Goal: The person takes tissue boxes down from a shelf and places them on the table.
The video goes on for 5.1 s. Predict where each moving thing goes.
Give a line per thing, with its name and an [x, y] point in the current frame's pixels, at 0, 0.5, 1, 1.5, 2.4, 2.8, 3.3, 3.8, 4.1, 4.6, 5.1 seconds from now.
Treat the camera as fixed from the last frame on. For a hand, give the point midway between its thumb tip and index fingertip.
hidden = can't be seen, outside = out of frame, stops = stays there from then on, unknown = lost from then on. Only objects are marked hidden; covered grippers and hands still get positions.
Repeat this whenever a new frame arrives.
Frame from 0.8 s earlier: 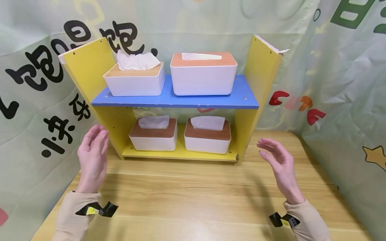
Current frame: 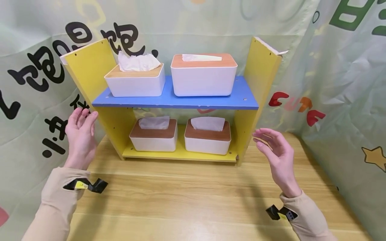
left hand: [89, 109] [87, 101] [93, 92] [100, 92] [96, 94] stops
right hand: [262, 137] [259, 127] [256, 120] [253, 119] [247, 116] [247, 107] [242, 91] [236, 77] [233, 71] [229, 64] [225, 64]

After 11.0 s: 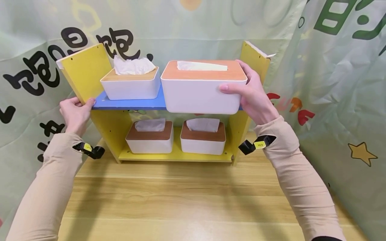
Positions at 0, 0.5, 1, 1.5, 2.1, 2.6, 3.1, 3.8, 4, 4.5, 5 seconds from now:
large white tissue box with orange wooden lid: [204, 86] [211, 92] [220, 103] [234, 113] [250, 126] [263, 134] [272, 141] [281, 150] [283, 152] [283, 155] [279, 155]
right hand: [226, 72] [235, 80] [246, 90] [260, 102] [278, 116] [290, 127] [299, 135] [305, 144] [307, 146] [306, 149] [299, 149]

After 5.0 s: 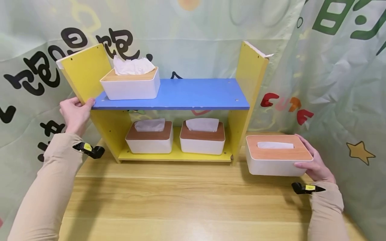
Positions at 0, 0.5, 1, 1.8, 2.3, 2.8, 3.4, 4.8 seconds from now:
large white tissue box with orange wooden lid: [278, 155] [272, 153] [269, 153] [267, 149] [267, 149] [266, 149] [266, 149] [264, 145]
right hand: [298, 149] [291, 147] [287, 147] [287, 143] [287, 145] [288, 148] [286, 148] [284, 144]

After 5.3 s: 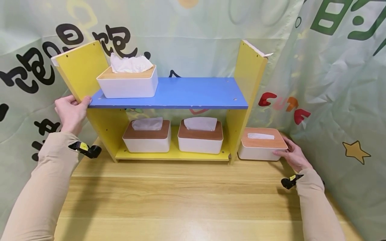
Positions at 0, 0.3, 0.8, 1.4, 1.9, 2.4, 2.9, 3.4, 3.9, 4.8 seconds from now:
right hand: [281, 144] [281, 143] [283, 142] [289, 136] [296, 131] [296, 124] [295, 113] [280, 105] [243, 98] [191, 82]

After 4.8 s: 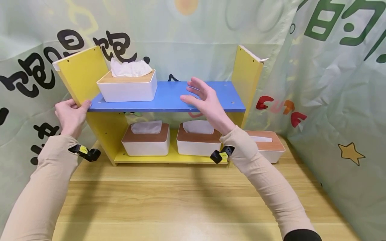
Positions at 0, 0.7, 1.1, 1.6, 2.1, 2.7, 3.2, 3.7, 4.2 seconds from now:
right hand: [190, 86] [161, 79] [156, 78] [152, 79] [143, 79] [148, 76] [149, 76] [146, 79] [146, 80]

